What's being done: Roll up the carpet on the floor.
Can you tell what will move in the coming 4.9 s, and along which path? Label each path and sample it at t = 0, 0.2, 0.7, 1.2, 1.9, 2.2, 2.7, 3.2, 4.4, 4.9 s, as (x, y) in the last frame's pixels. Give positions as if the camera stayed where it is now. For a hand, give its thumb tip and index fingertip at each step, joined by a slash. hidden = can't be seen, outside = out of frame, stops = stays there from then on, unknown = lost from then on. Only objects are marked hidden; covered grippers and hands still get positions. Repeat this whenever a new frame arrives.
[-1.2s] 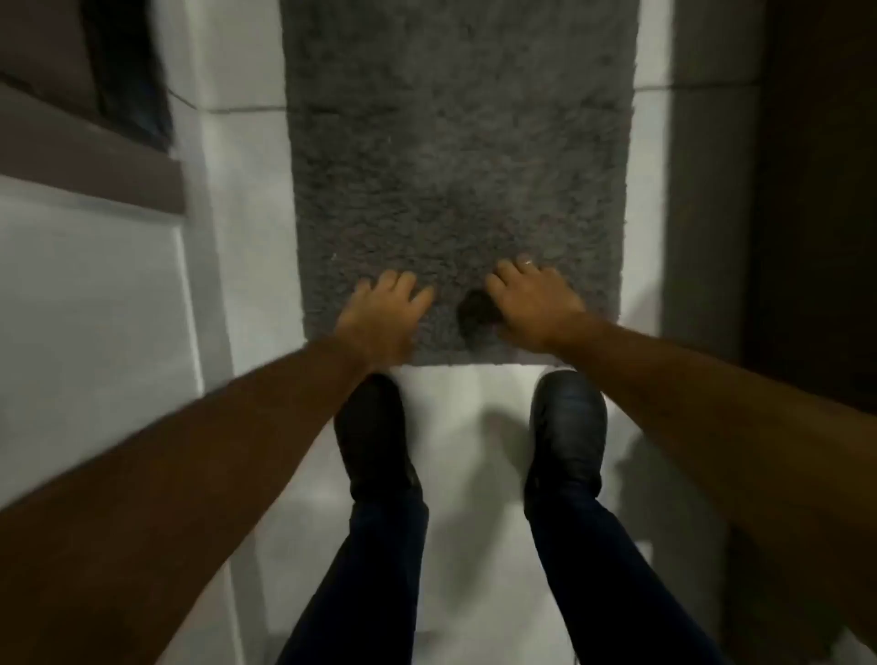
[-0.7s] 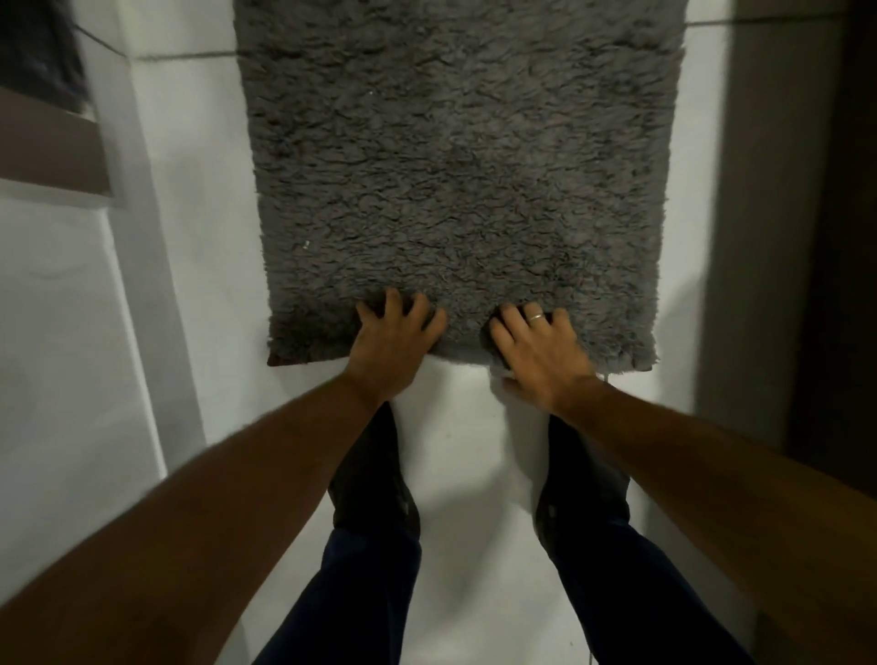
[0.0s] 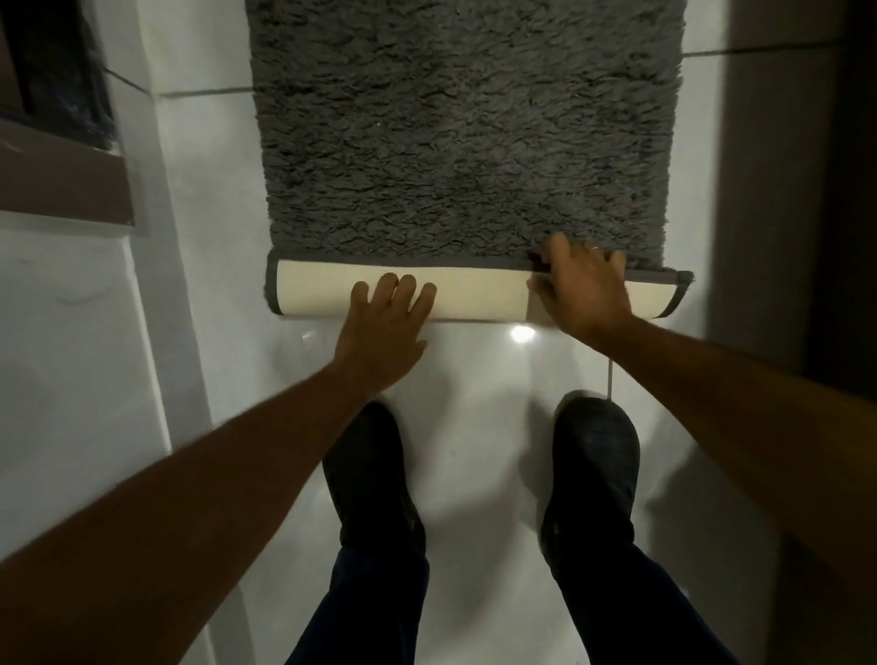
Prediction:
gray shaggy carpet with cream backing: (466, 162) (468, 160) (467, 137) (469, 117) (471, 86) (470, 64) (462, 164) (465, 146) (463, 199) (466, 192)
left hand: (425, 340)/(420, 284) (408, 327)/(418, 269) (394, 292)/(375, 268) (418, 317)/(391, 248) (412, 227)/(387, 147) (372, 198)/(391, 118) (376, 322)/(379, 257) (407, 299)/(365, 182) (412, 255)/(352, 153) (407, 215)/(366, 128)
right hand: (537, 279)/(548, 256) (533, 298)/(558, 255) (579, 290)/(577, 257) (567, 265)/(598, 231) (566, 198)/(585, 132) (573, 201)/(579, 110) (561, 334)/(561, 263) (554, 246)/(584, 161) (521, 241)/(562, 136) (432, 171)/(453, 125)

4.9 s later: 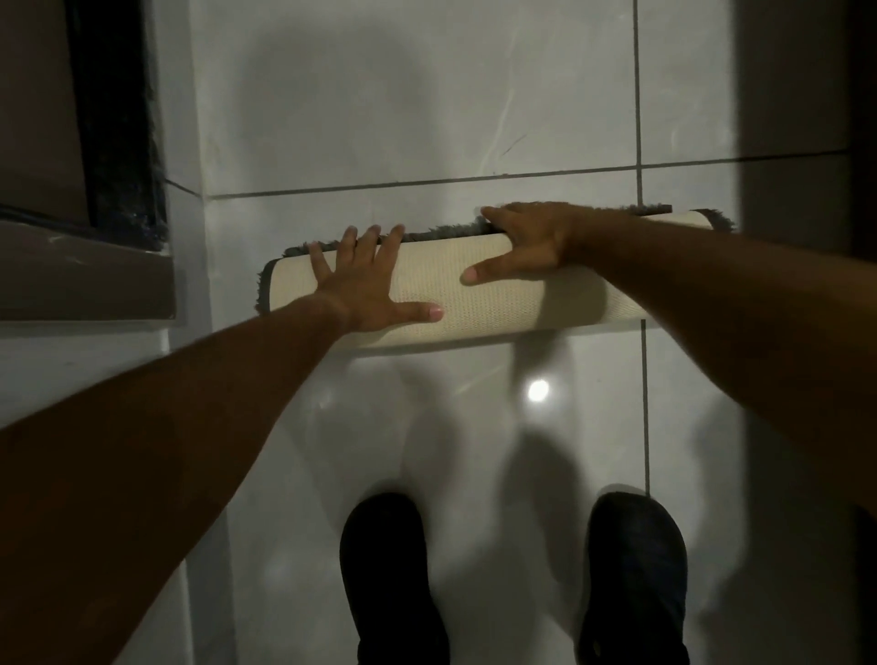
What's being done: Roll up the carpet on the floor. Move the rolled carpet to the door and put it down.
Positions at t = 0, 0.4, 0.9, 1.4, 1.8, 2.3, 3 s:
gray shaggy carpet with cream backing: (493, 285) (494, 297) (517, 82) hidden hidden hidden outside
left hand: (438, 313)/(398, 228) (437, 340)/(393, 248) outside/(350, 50) unknown
right hand: (465, 274)/(480, 224) (459, 327)/(469, 258) (530, 87)/(584, 44) unknown

